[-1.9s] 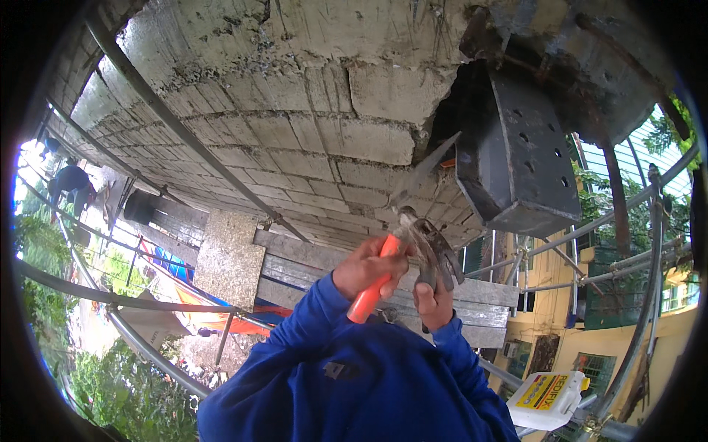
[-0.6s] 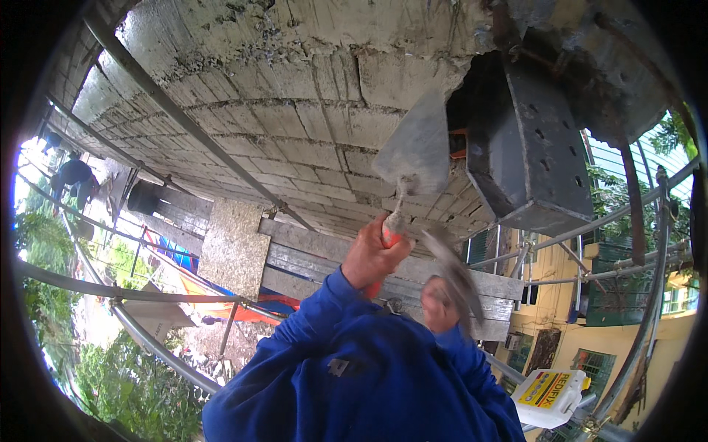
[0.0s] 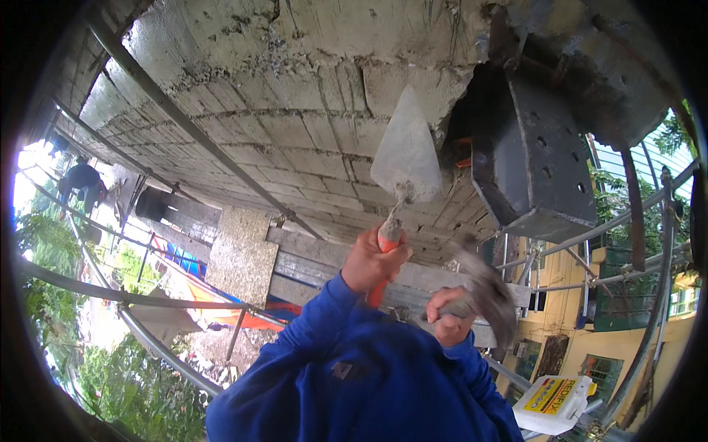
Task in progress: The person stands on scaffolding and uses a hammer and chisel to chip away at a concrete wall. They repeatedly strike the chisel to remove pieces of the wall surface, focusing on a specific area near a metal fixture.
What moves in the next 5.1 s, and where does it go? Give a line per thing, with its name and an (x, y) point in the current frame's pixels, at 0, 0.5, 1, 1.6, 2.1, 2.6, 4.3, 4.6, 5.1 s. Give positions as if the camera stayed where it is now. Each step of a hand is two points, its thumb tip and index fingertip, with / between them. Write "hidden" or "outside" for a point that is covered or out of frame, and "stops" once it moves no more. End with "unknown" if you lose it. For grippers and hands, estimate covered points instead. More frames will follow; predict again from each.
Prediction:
pointed trowel with orange handle: (404, 190) (399, 193) (395, 195) (403, 197) (391, 196) (388, 186) (391, 191) (373, 192) (363, 194)
metal claw hammer: (476, 298) (464, 299) (437, 250) (422, 257) (444, 265) (443, 269) (450, 266) (455, 268) (444, 268)
left hand: (408, 249)/(403, 244) (405, 253)/(403, 248) (400, 254)/(399, 247) (399, 250)/(397, 246) (393, 246)/(388, 233) (389, 236)/(378, 221) (395, 240)/(389, 236) (389, 239)/(374, 224) (379, 234)/(361, 220)
right hand: (436, 314)/(435, 301) (419, 301)/(421, 287) (423, 288)/(420, 283) (408, 295)/(415, 282) (419, 286)/(421, 284) (413, 284)/(417, 279) (442, 294)/(434, 304) (446, 294)/(436, 307) (437, 297)/(431, 307)

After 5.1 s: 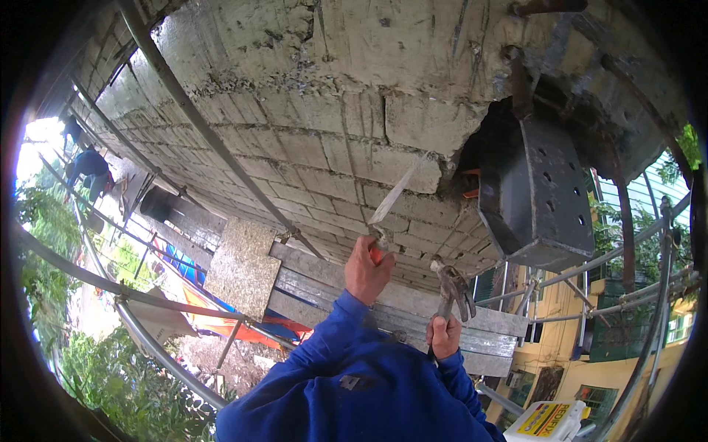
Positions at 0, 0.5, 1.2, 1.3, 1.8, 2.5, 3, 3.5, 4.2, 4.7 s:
pointed trowel with orange handle: (377, 217) (381, 215) (276, 173) (240, 176) (137, 258) (135, 284) (157, 246) (158, 247) (163, 233) (205, 194)
metal claw hammer: (449, 292) (447, 291) (444, 284) (442, 281) (428, 276) (418, 274) (428, 276) (428, 277) (432, 282) (448, 279)
left hand: (390, 256)/(374, 242) (391, 255)/(374, 240) (315, 203)/(287, 196) (286, 200)/(258, 198) (175, 244)/(158, 256) (168, 266)/(156, 279) (175, 267)/(184, 254) (168, 280)/(175, 266) (164, 261)/(174, 250) (215, 231)/(245, 217)
right hand: (441, 319)/(434, 328) (439, 318)/(432, 327) (441, 309)/(432, 324) (440, 306)/(432, 323) (430, 298)/(425, 316) (422, 295)/(424, 313) (430, 297)/(428, 315) (431, 300)/(428, 317) (434, 303)/(428, 320) (444, 301)/(439, 319)

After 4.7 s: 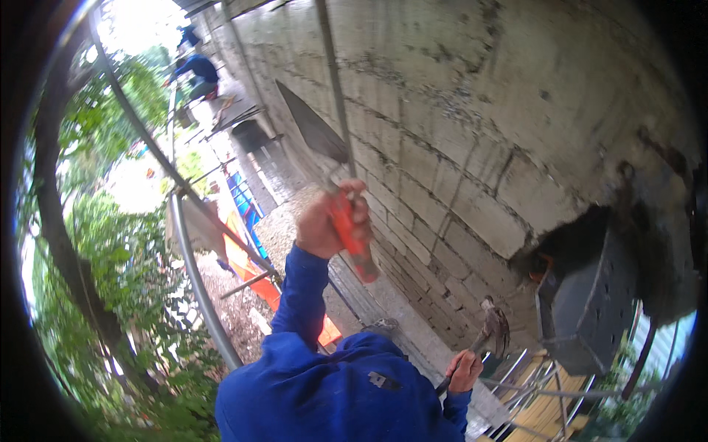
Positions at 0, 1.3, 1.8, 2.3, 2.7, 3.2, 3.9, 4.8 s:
pointed trowel with orange handle: (336, 155) (537, 317) (536, 310) (535, 308) (535, 309) (535, 310) (537, 310) (549, 292)
metal claw hammer: (485, 335) (505, 364) (517, 354) (528, 352) (525, 363) (519, 349) (519, 347) (519, 330)
left hand: (330, 190)/(361, 193) (527, 303)/(538, 291) (525, 301)/(527, 286) (523, 298)/(526, 284) (523, 297)/(527, 285) (522, 301)/(527, 287) (524, 302)/(526, 287) (522, 278)/(519, 269)
right hand: (472, 351)/(456, 365) (487, 357)/(491, 350) (497, 352)/(501, 344) (508, 348)/(509, 338) (509, 349)/(503, 341) (500, 344)/(503, 338) (494, 339)/(506, 336) (498, 345)/(501, 342)

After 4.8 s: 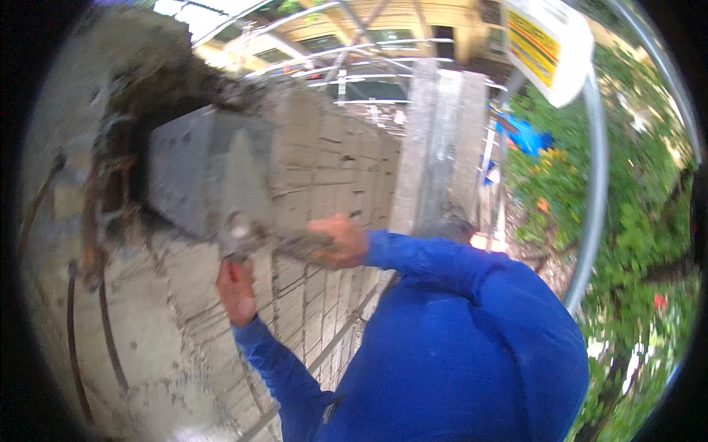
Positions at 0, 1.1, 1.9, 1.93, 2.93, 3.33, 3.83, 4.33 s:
pointed trowel with orange handle: (240, 210) (260, 229) (257, 237) (256, 236) (260, 225) (261, 218) (261, 213) (268, 205)
metal claw hammer: (282, 242) (340, 180) (314, 163) (321, 165) (326, 175) (315, 170) (308, 193) (344, 184)
left hand: (247, 261)/(244, 266) (257, 264)/(246, 263) (255, 270)/(245, 271) (255, 270)/(245, 271) (257, 260)/(247, 260) (259, 253)/(247, 253) (261, 248)/(250, 250) (263, 247)/(253, 247)
right hand: (310, 258)/(312, 240) (324, 221)/(316, 210) (311, 198)/(317, 207) (313, 197)/(318, 209) (315, 205)/(319, 212) (322, 217)/(319, 207) (317, 227)/(306, 211) (335, 227)/(333, 217)

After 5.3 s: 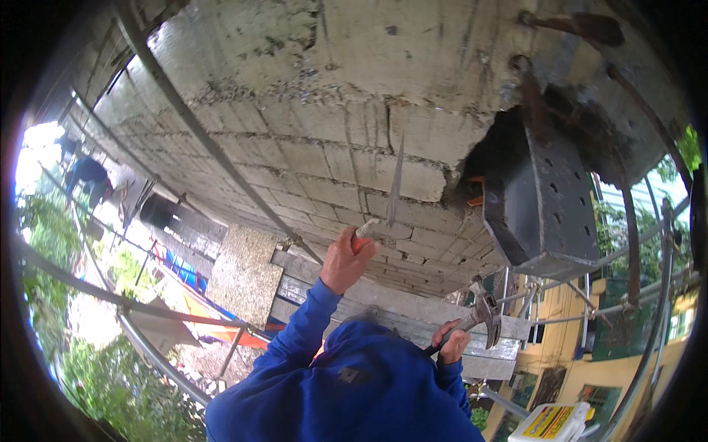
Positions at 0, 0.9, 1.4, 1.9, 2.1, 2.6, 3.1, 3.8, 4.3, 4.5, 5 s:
pointed trowel with orange handle: (391, 218) (310, 217) (343, 218) (464, 274) (483, 259) (483, 243) (485, 244) (485, 245) (480, 243) (487, 242) (451, 263)
metal claw hammer: (476, 317) (472, 299) (470, 312) (521, 337) (517, 316) (501, 310) (496, 310) (502, 289) (503, 299) (505, 282) (453, 319)
left hand: (374, 246)/(360, 240) (322, 247)/(319, 252) (344, 257)/(342, 247) (439, 274)/(441, 251) (456, 254)/(458, 233) (460, 239)/(459, 220) (464, 244)/(461, 222) (465, 246)/(458, 227) (456, 244)/(451, 228) (464, 244)/(457, 227) (434, 263)/(440, 249)
right hand: (464, 334)/(445, 331) (463, 321)/(450, 321) (459, 331)/(444, 333) (501, 348)/(488, 332) (494, 318)/(485, 312) (474, 299)/(481, 297) (479, 291)/(481, 289) (481, 291)/(492, 285) (478, 296)/(490, 291) (483, 285)/(496, 280) (446, 329)/(452, 327)

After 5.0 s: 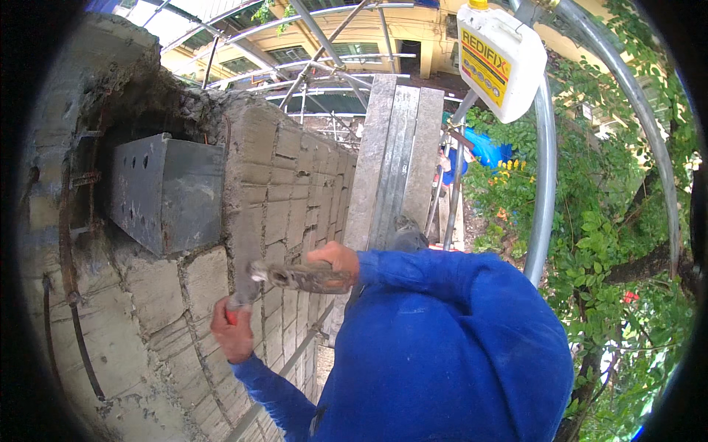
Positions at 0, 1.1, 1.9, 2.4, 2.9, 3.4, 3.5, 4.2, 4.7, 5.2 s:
pointed trowel with orange handle: (246, 283) (289, 258) (282, 237) (253, 237) (234, 250) (247, 284) (238, 284) (218, 259) (220, 267) (219, 267)
metal claw hammer: (301, 276) (356, 247) (384, 245) (380, 246) (367, 240) (355, 208) (341, 202) (283, 195) (268, 213) (268, 197)
left hand: (246, 307)/(233, 301) (289, 298)/(286, 286) (280, 281)/(284, 263) (258, 281)/(265, 258) (238, 305)/(240, 265) (253, 312)/(234, 294) (244, 312)/(225, 298) (216, 287)/(204, 281) stops
right hand: (312, 284)/(313, 272) (338, 276)/(351, 281) (356, 267)/(367, 274) (353, 267)/(364, 275) (345, 267)/(360, 276) (334, 246)/(355, 241) (324, 243)/(339, 233) (298, 226)/(287, 211) (272, 231)/(271, 221) (271, 222)/(264, 208)

